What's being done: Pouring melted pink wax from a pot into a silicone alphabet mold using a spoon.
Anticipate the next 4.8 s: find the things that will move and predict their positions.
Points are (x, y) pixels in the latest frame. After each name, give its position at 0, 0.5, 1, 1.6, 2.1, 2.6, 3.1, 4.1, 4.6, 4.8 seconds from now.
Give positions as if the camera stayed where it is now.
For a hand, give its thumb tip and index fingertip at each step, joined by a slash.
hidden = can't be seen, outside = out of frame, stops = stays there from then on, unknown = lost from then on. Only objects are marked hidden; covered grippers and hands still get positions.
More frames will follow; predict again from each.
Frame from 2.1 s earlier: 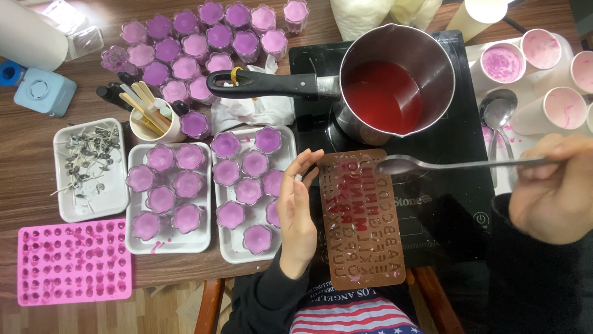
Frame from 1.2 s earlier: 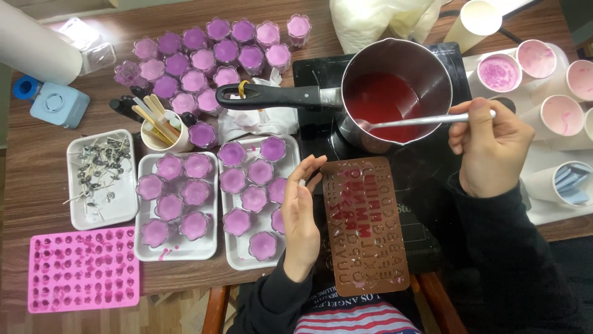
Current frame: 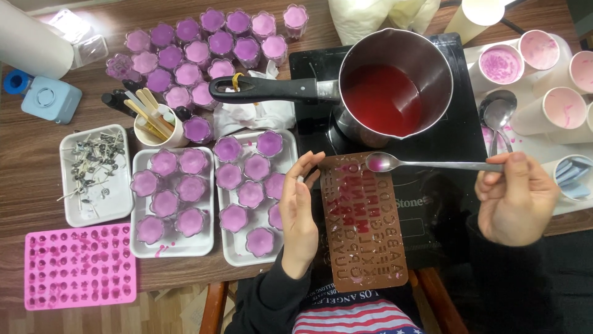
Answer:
long-handled metal spoon: (435, 164) (429, 167) (430, 179) (439, 183) (467, 111) (428, 109) (429, 110) (422, 112) (425, 104) (426, 108)
right hand: (519, 153)/(493, 168) (504, 163)/(480, 170) (505, 194)/(490, 182) (535, 205)/(522, 193) (580, 128)/(543, 136) (476, 99)/(456, 110) (508, 95)/(481, 111) (466, 96)/(450, 105) (504, 101)/(482, 113) (504, 104)/(481, 116)

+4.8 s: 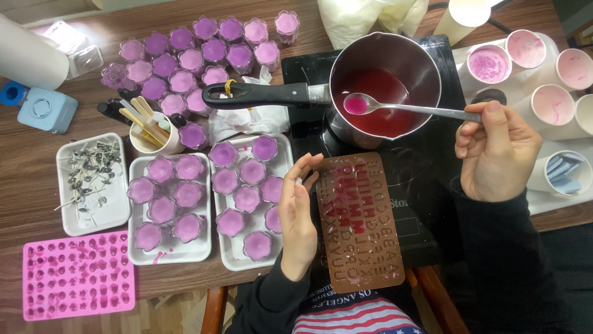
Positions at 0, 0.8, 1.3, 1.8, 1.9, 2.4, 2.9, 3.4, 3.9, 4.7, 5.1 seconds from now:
long-handled metal spoon: (417, 109) (436, 119) (442, 171) (434, 169) (434, 169) (437, 173) (438, 172) (442, 171) (443, 168) (439, 169) (435, 173)
right hand: (493, 103)/(471, 115) (523, 120)/(503, 134) (522, 167)/(503, 174) (504, 162)/(484, 173) (502, 161)/(483, 172) (503, 166)/(485, 176) (504, 165)/(485, 175) (512, 163)/(492, 174) (513, 161)/(493, 172) (506, 169)/(486, 175) (502, 173)/(486, 179)

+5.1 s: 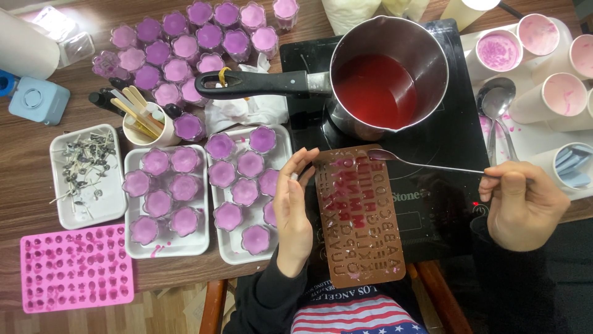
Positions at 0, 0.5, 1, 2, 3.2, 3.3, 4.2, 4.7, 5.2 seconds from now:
long-handled metal spoon: (439, 167) (434, 180) (432, 182) (478, 128) (448, 108) (453, 126) (443, 157) (447, 156) (459, 153)
right hand: (510, 167)/(492, 174) (490, 190)/(487, 189) (482, 193)/(484, 190) (590, 156)/(565, 159) (550, 93)/(521, 112) (554, 110)/(526, 127) (514, 151)/(494, 161) (520, 148)/(498, 160) (556, 141)/(529, 152)

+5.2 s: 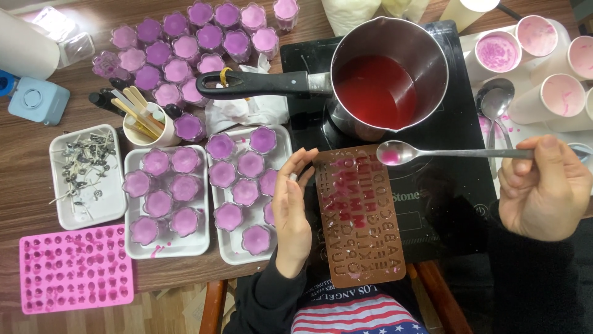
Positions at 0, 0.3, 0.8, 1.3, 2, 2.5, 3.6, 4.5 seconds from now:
long-handled metal spoon: (458, 153) (450, 155) (444, 175) (453, 183) (438, 197) (448, 189) (424, 97) (455, 142)
right hand: (554, 141)/(527, 152) (544, 142)/(515, 153) (519, 162)/(498, 174) (524, 174)/(503, 184) (506, 206)/(498, 205) (545, 189)/(531, 191) (499, 77)/(475, 96) (555, 130)/(528, 141)

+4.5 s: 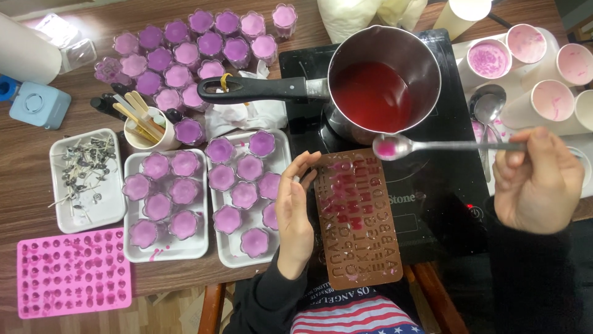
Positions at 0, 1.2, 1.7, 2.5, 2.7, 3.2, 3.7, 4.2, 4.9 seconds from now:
long-handled metal spoon: (450, 146) (443, 175) (446, 173) (437, 95) (413, 94) (428, 97) (407, 116) (413, 111) (402, 176)
right hand: (546, 134)/(520, 145) (514, 161)/(494, 173) (524, 161)/(502, 173) (524, 88)/(494, 105) (459, 96)/(444, 100) (463, 96)/(450, 96) (468, 109)/(452, 117) (490, 116)/(472, 123) (476, 168)/(458, 175)

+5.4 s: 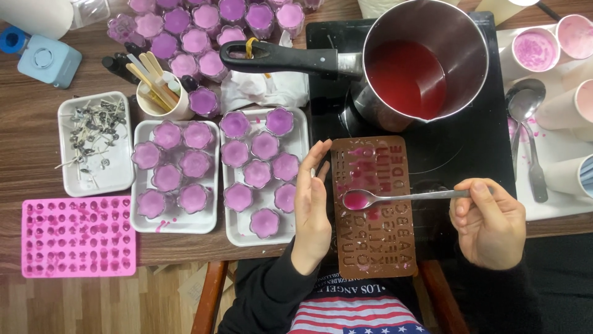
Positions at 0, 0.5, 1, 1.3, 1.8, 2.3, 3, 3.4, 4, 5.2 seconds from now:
long-handled metal spoon: (413, 197) (415, 200) (414, 201) (415, 201) (421, 200) (425, 198) (416, 201) (419, 204) (423, 220) (440, 232)
right hand: (479, 185)/(461, 191) (481, 190)/(462, 191) (480, 191)/(461, 193) (481, 191)/(461, 196) (489, 188)/(467, 195) (496, 188)/(474, 196) (482, 190)/(462, 197) (483, 192)/(463, 200) (487, 210)/(466, 217) (551, 257)/(536, 247)

